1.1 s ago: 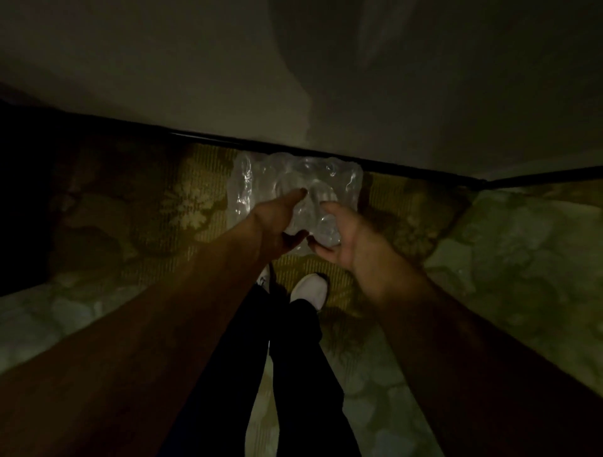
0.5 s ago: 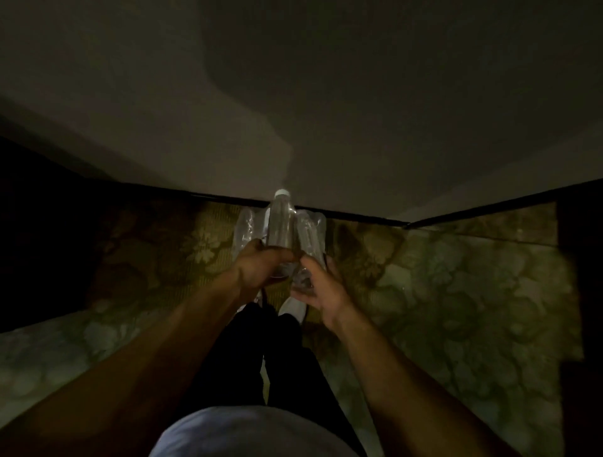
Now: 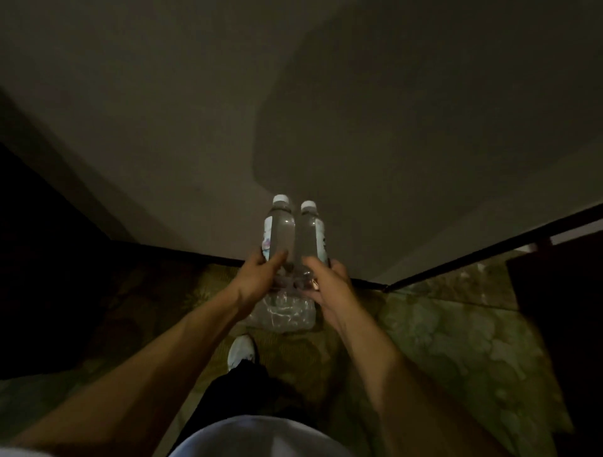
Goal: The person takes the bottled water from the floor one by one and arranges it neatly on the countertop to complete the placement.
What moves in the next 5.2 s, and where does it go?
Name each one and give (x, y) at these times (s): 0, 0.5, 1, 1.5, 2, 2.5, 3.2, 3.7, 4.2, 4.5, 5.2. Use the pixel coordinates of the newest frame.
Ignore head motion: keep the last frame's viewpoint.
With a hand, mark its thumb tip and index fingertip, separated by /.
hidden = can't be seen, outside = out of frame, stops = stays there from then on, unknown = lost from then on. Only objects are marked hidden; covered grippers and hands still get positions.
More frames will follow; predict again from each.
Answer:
clear water bottle with white cap: (280, 237) (185, 236) hidden hidden hidden hidden hidden hidden hidden hidden hidden
clear water bottle with white cap: (312, 242) (259, 231) hidden hidden hidden hidden hidden hidden hidden hidden hidden
left hand: (287, 249)/(287, 252) (219, 290)/(179, 234) unknown
right hand: (300, 260)/(313, 255) (217, 282)/(271, 234) unknown

